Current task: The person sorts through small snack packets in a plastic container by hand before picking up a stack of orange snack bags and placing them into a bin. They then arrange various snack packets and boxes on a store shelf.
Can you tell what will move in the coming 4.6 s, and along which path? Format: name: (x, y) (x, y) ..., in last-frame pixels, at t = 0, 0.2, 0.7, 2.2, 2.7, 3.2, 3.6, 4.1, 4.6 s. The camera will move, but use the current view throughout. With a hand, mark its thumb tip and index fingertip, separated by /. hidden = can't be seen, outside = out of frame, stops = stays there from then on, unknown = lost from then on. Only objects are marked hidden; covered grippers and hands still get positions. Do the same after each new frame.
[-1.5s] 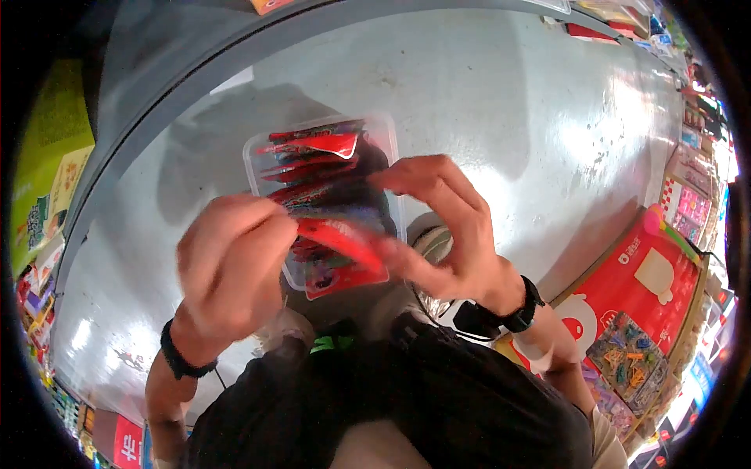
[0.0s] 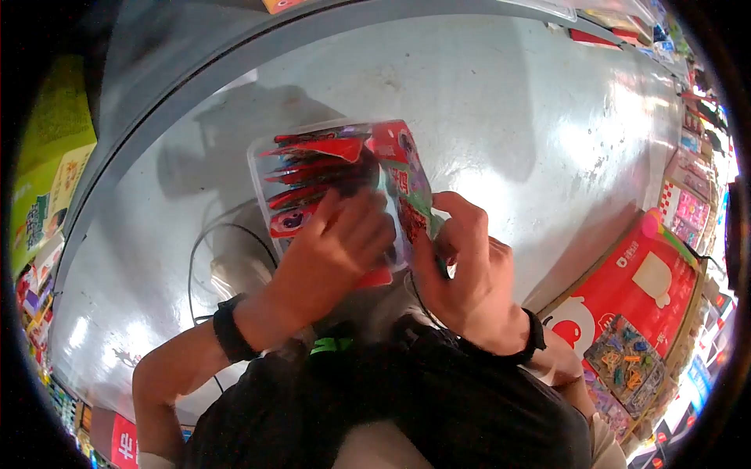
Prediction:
red and green snack packet: (406, 182) (408, 189) (378, 178) hidden hidden hidden hidden hidden hidden
red and green snack packet: hidden hidden hidden (312, 221) (339, 218) (344, 253) (481, 178) (421, 201) (408, 202)
left hand: (366, 254)/(383, 222) (367, 256)/(384, 224) (361, 251)/(373, 220) (363, 262)/(376, 229) (308, 235)/(318, 212) (248, 251)/(261, 223) (370, 264)/(384, 238) (384, 254)/(392, 216) (378, 254)/(389, 219)
right hand: (423, 247)/(433, 196) (419, 251)/(430, 203) (397, 233)/(404, 197) (401, 210)/(402, 202) (437, 196)/(433, 181) (377, 278)/(370, 226) (490, 240)/(510, 242) (446, 250)/(466, 262) (415, 214)/(440, 220)

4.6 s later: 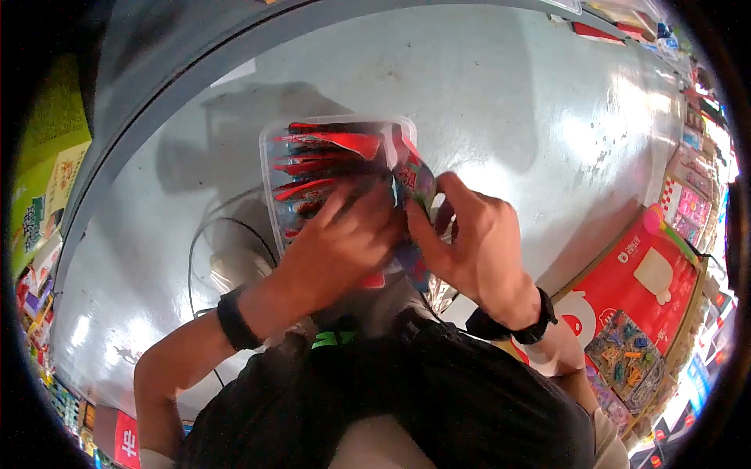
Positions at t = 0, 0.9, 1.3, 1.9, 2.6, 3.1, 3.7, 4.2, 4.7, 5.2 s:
red and green snack packet: (412, 197) (392, 180) hidden hidden hidden hidden hidden hidden hidden hidden
left hand: (380, 250)/(391, 214) (379, 251)/(388, 215) (383, 256)/(384, 221) (313, 218)/(320, 175) (298, 190)/(305, 182) (308, 298)/(323, 273) (309, 261)/(329, 226) (291, 248)/(305, 215) (303, 261)/(317, 238) (320, 256)/(327, 244)
right hand: (419, 209)/(445, 216) (402, 184)/(416, 182) (402, 198)/(408, 196) (397, 204)/(400, 185) (346, 261)/(339, 245) (336, 243)/(335, 233) (355, 222)/(351, 200) (354, 226)/(341, 205) (347, 213)/(338, 192) (331, 209)/(315, 166)

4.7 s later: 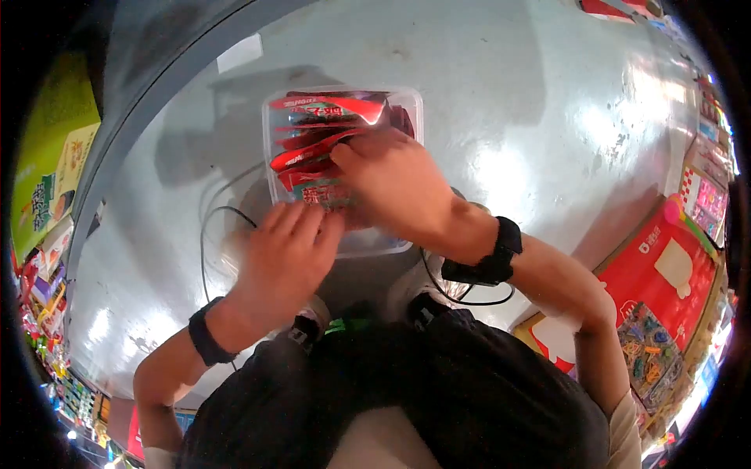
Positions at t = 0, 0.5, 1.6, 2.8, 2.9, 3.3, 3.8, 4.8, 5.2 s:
clear plastic bin of red snack packets: (345, 170) (345, 170) (345, 170) (352, 189) (350, 183) (348, 182) (351, 193) stops
left hand: (311, 237)/(325, 212) (330, 234)/(338, 222) (355, 264)/(349, 251) (360, 267)/(377, 257) (360, 266)/(376, 253) (354, 271)/(370, 259) (354, 270)/(373, 251) (354, 271)/(364, 259) (352, 273)/(365, 257)
right hand: (355, 187)/(346, 165) (337, 179)/(320, 136) (362, 227)/(354, 195) (342, 231)/(341, 193) (353, 232)/(342, 189) (336, 188)/(334, 130) (279, 208)/(327, 188) (363, 172)/(375, 147) (311, 210)/(349, 181)

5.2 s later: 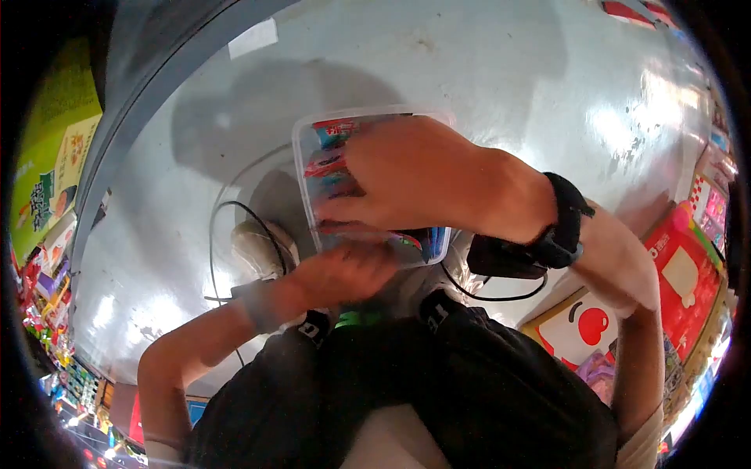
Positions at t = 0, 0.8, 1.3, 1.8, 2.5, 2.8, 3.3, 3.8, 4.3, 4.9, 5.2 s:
clear plastic bin of red snack packets: (374, 190) (390, 206) (417, 229) (383, 228) hidden hidden hidden hidden hidden hidden hidden
left hand: (370, 267)/(384, 251) (389, 282)/(405, 267) (352, 255)/(345, 230) (334, 234)/(322, 239) (65, 199)/(87, 217) (67, 189)/(75, 161) (79, 248)/(128, 256) (146, 148)/(183, 105) (196, 102)/(207, 60) (232, 118)/(244, 84) (319, 146)/(351, 107)
right hand: (336, 204)/(375, 175) (343, 220)/(355, 183) (487, 201)/(475, 179) (439, 235)/(443, 172) (319, 193)/outside (303, 206)/(301, 85) (232, 134)/outside (313, 105)/outside unknown

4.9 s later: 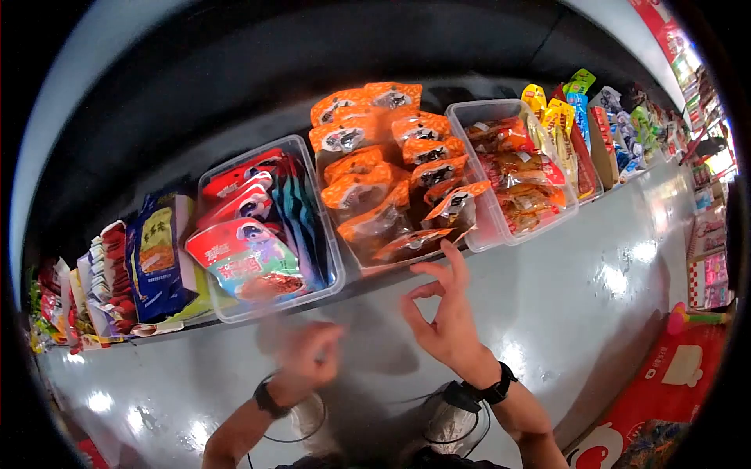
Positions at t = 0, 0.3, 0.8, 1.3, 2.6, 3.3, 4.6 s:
cardboard box of orange snack bags: (394, 178) (394, 178) (394, 186) (418, 257) (423, 247) (421, 257) (421, 401)
left hand: (326, 339)/(336, 329) (362, 359)/(378, 348) (361, 360)/(378, 348) (340, 342)/(349, 324) (343, 287)/(372, 281) (351, 288)/(388, 284) (367, 409)/(382, 376)
right hand: (404, 302)/(440, 247) (414, 291)/(443, 246) (415, 276)/(432, 261) (429, 353)/(439, 331) (510, 295)/(515, 278) (471, 293)/(451, 276) (477, 399)/(449, 368)

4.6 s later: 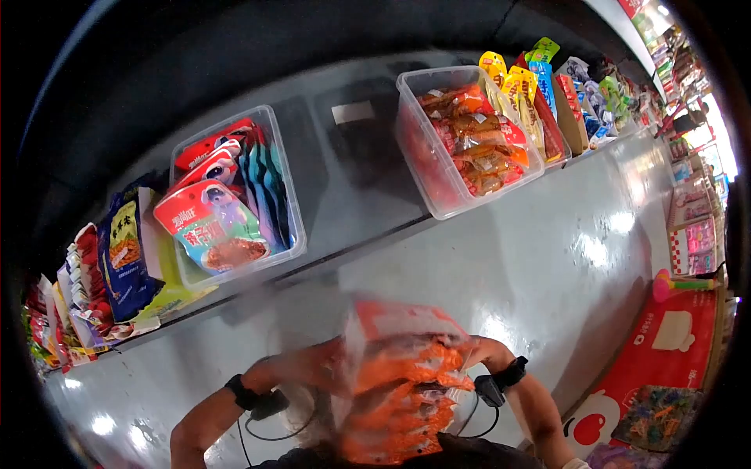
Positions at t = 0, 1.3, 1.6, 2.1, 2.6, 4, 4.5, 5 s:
cardboard box of orange snack bags: (399, 378) (373, 329) stops
left hand: (346, 391)/(358, 355) (342, 318)/(339, 303) (365, 333)/(363, 316) (357, 357)/(361, 342) (351, 333)/(346, 309) (353, 326)/(349, 318) (335, 325)/(345, 311) (339, 323)/(338, 318)
right hand: (458, 373)/(425, 342) (430, 331)/(428, 309) (412, 312)/(399, 298) (374, 329)/(366, 314) (407, 284)/(409, 283) (377, 354)/(373, 343) (360, 334)/(356, 323) (375, 330)/(374, 326)

